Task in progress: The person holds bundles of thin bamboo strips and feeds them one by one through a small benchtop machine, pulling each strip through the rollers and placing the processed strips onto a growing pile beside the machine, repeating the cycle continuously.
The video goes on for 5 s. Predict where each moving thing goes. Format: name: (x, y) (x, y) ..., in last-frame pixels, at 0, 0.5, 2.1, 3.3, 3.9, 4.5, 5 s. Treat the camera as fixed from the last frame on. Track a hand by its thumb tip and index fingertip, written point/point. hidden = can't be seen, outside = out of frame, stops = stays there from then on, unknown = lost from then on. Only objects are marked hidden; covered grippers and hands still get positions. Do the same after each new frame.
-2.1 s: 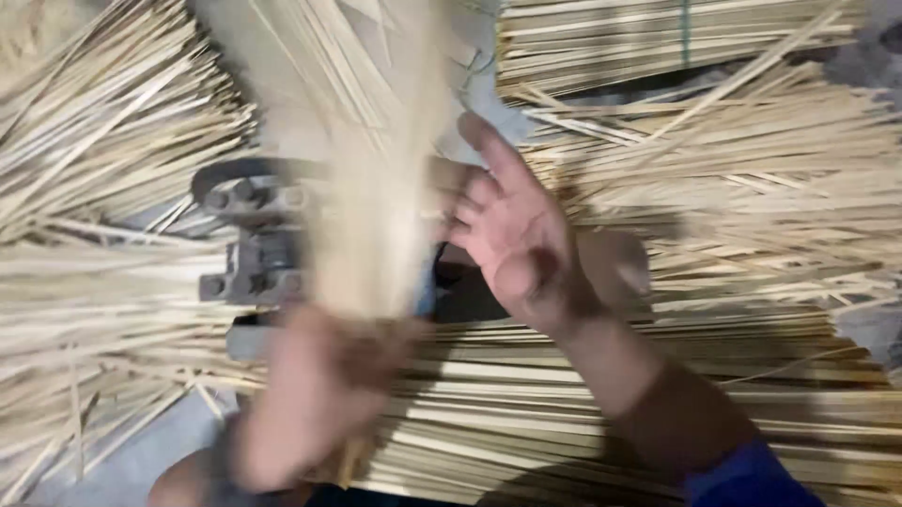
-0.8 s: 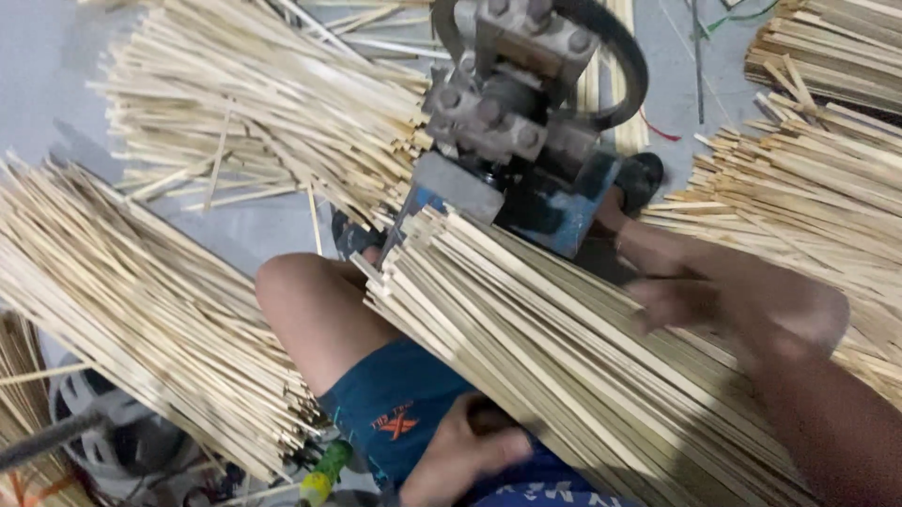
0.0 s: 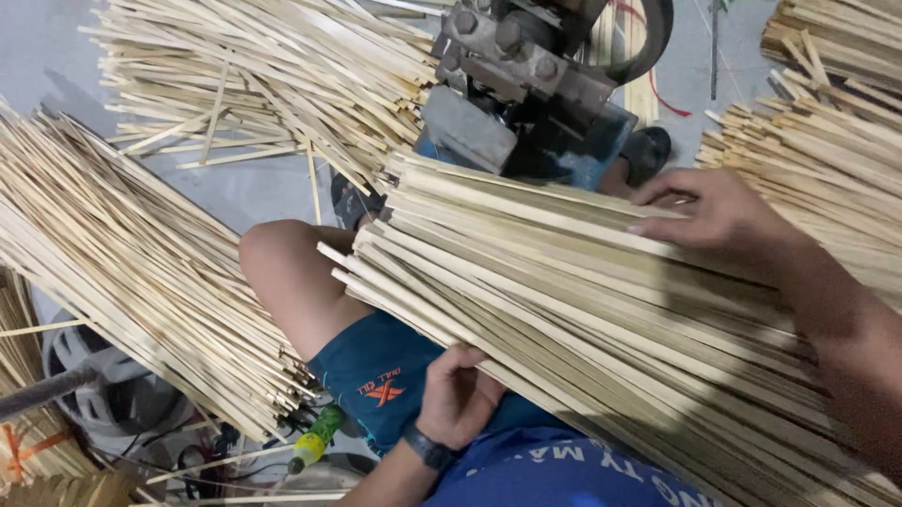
large bundle of flat bamboo strips: (606, 317) (609, 313) (607, 296) stops
single bamboo strip: hidden hidden (666, 155) outside outside hidden hidden
single bamboo strip: hidden hidden hidden (632, 302) (694, 163) (594, 110) outside
left hand: (482, 351)/(503, 323) (467, 322)/(484, 327) (513, 245)/(499, 242) outside outside outside outside
right hand: (627, 231)/(638, 202) (661, 229)/(702, 256) (778, 216)/(779, 228) (717, 302)/(720, 287) (799, 220)/(794, 194) (734, 226)/(757, 201) (815, 269)/(810, 260)

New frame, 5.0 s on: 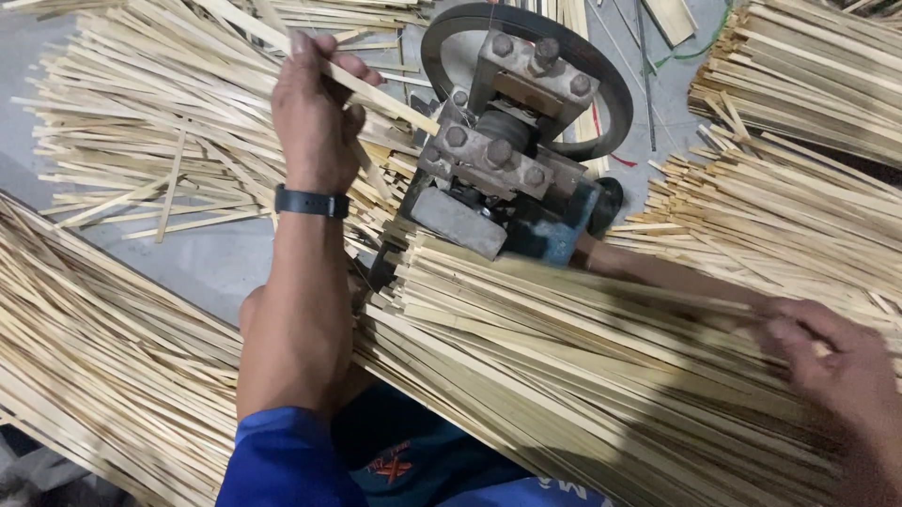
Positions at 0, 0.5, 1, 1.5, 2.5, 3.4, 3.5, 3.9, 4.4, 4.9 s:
bunch of thin bamboo strips: (289, 39) (252, 28) (281, 38) (287, 30) (189, 32) (281, 38) (267, 32) (270, 38) (304, 17) (295, 2)
single bamboo strip: (662, 293) (656, 242) (563, 199) (339, 71) hidden hidden hidden hidden hidden hidden
single bamboo strip: hidden hidden hidden (687, 310) (661, 263) hidden hidden hidden hidden hidden
single bamboo strip: hidden hidden hidden hidden hidden (665, 263) (652, 244) (621, 239) (384, 97) outside
left hand: (293, 40)/(333, 47) (246, 33)/(302, 53) (303, 36)/(328, 72) (301, 36)/(342, 44) (204, 46)/(242, 60) (311, 48)/(330, 79) (302, 44)/(323, 77) (298, 49)/(327, 76) (331, 44)/(364, 58) (325, 27)/(353, 45)
right hand: (773, 327)/(767, 317) (753, 298)/(743, 281) (705, 281)/(707, 252) (793, 332)/(784, 329) (794, 315)/(790, 311) (780, 342)/(776, 334) (752, 330)/(751, 311) (700, 289)/(721, 279) (703, 306)/(705, 298) (805, 339)/(784, 333)

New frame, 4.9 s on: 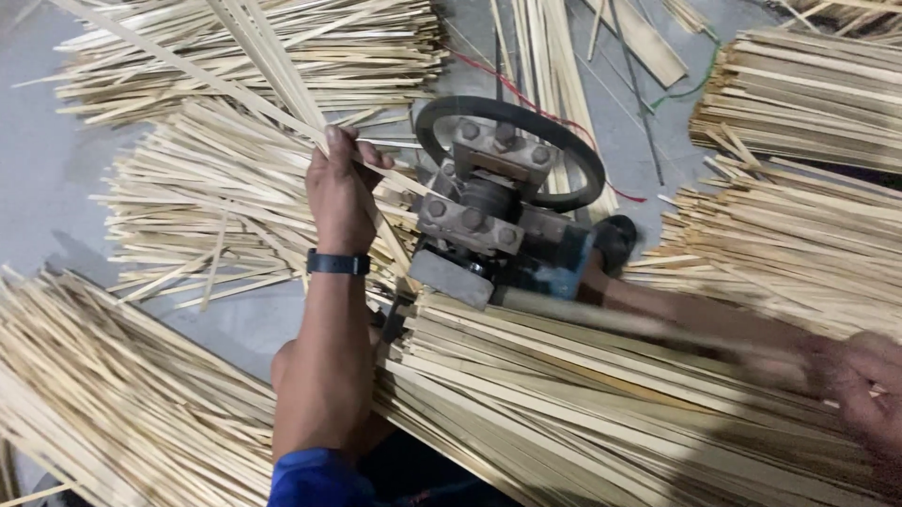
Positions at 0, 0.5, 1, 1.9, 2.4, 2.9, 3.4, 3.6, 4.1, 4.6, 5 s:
bunch of thin bamboo strips: (307, 113) (165, 158) (317, 139) (253, 145) (311, 145) (298, 133) (218, 144) (260, 145) (310, 146) (273, 137) (257, 147)
single bamboo strip: (662, 331) (631, 280) (546, 252) hidden hidden hidden hidden hidden hidden hidden hidden
single bamboo strip: hidden hidden hidden (693, 320) (565, 256) (295, 140) hidden hidden hidden hidden hidden
single bamboo strip: hidden hidden hidden hidden hidden (668, 341) (675, 310) (646, 278) (399, 182) (254, 133) hidden
left hand: (331, 128)/(355, 138) (239, 161)/(276, 172) (329, 139)/(354, 150) (259, 139)/(296, 143) (335, 143)/(350, 159) (311, 135)/(337, 144) (225, 140)/(266, 153) (274, 130)/(303, 144) (329, 133)/(340, 151) (281, 129)/(309, 138) (265, 136)/(294, 154)
right hand: (832, 368)/(811, 363) (739, 341)/(732, 321) (706, 353)/(712, 325) (845, 400)/(834, 388) (689, 323)/(687, 285) (799, 365)/(794, 356) (829, 373)/(818, 367) (763, 332)/(767, 320) (702, 369)/(713, 348) (770, 391)/(770, 388) (816, 349)/(812, 347)

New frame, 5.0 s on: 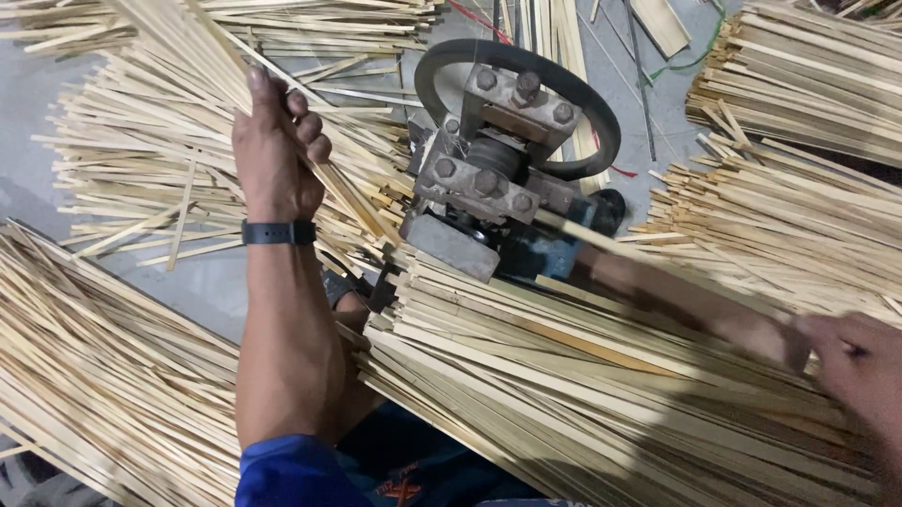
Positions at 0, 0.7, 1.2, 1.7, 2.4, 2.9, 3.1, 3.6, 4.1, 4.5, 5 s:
bunch of thin bamboo strips: (237, 82) (279, 89) (293, 73) (258, 55) (195, 72) (244, 60) (264, 48) (134, 95) (265, 111) (272, 113) (274, 83)
single bamboo strip: (676, 270) (573, 227) (345, 105) hidden hidden hidden hidden hidden hidden hidden hidden
single bamboo strip: hidden hidden (661, 298) (574, 225) (293, 72) hidden hidden hidden hidden hidden hidden
single bamboo strip: hidden hidden hidden hidden hidden hidden hidden (672, 299) (654, 269) (652, 267) (553, 218)
left hand: (248, 68)/(281, 93) (304, 70)/(317, 100) (312, 71)/(334, 91) (263, 49)/(294, 64) (191, 58)/(235, 66) (267, 46)/(279, 68) (267, 24)/(283, 44) (154, 80)/(184, 108) (303, 97)/(300, 116) (312, 100)/(305, 111) (307, 82)/(320, 101)
right hand: (802, 326)/(798, 323) (666, 270)/(678, 264) (722, 340)/(719, 331) (644, 267)/(645, 255) (666, 331)/(673, 319) (684, 362)/(691, 349) (720, 382)/(730, 372) (812, 372)/(796, 375) (773, 328)/(766, 301) (773, 327)/(772, 304) (701, 298)/(704, 275)

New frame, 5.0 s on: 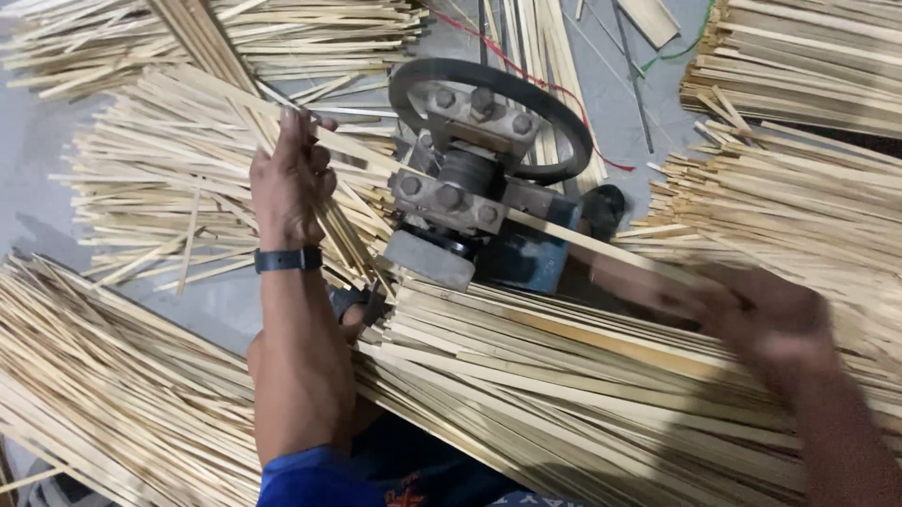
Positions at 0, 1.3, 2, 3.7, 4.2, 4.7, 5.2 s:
bunch of thin bamboo strips: (257, 113) (179, 157) (262, 129) (249, 96) (246, 113) (262, 137) (266, 120)
orange-tinted bamboo strip: (634, 349) (714, 301) (541, 229) hidden hidden hidden hidden
left hand: (287, 109)/(302, 126) (206, 133)/(233, 147) (286, 117)/(300, 134) (284, 105)/(301, 101) (280, 114)/(302, 113) (308, 123)/(306, 122) (306, 113)/(300, 115)
right hand: (695, 293)/(697, 269) (815, 364)/(804, 354) (762, 353)/(765, 326) unknown

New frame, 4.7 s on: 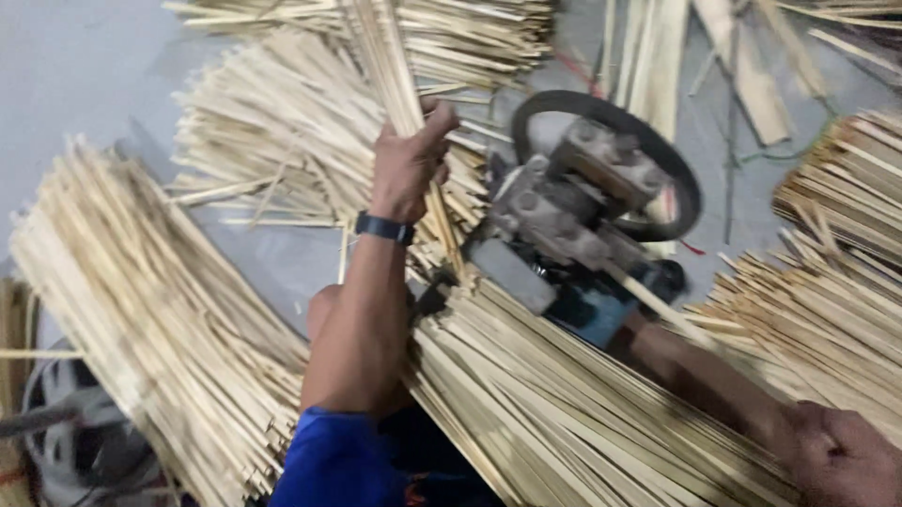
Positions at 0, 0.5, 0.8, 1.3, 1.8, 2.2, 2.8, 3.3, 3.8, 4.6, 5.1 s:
bunch of thin bamboo strips: (402, 110) (413, 96) (412, 104) (403, 105) (415, 92) (408, 76) (368, 107) (310, 37) (379, 104) (395, 105) (422, 92)
single bamboo strip: (698, 335) (702, 334) (689, 326) (646, 302) (475, 134) (386, 42) hidden hidden hidden hidden hidden
single bamboo strip: hidden hidden hidden hidden hidden hidden hidden hidden hidden (716, 350) (616, 259)
left hand: (450, 110)/(443, 109) (452, 100)/(441, 100) (452, 103)/(440, 103) (439, 110)/(428, 107) (450, 89)/(448, 105) (437, 71)/(431, 91) (407, 110)/(413, 127) (335, 15)/(336, 38) (405, 98)/(407, 116) (428, 101)/(427, 110) (451, 94)/(447, 100)
right hand: (795, 432)/(805, 419) (817, 427)/(820, 415) (794, 393)/(804, 395) (711, 356)/(720, 343) (729, 430)/(740, 416) (725, 433)/(731, 426) (779, 494)/(770, 460) (786, 485)/(792, 471) (790, 494)/(801, 476) (842, 462)/(850, 453) (763, 416)/(798, 395)

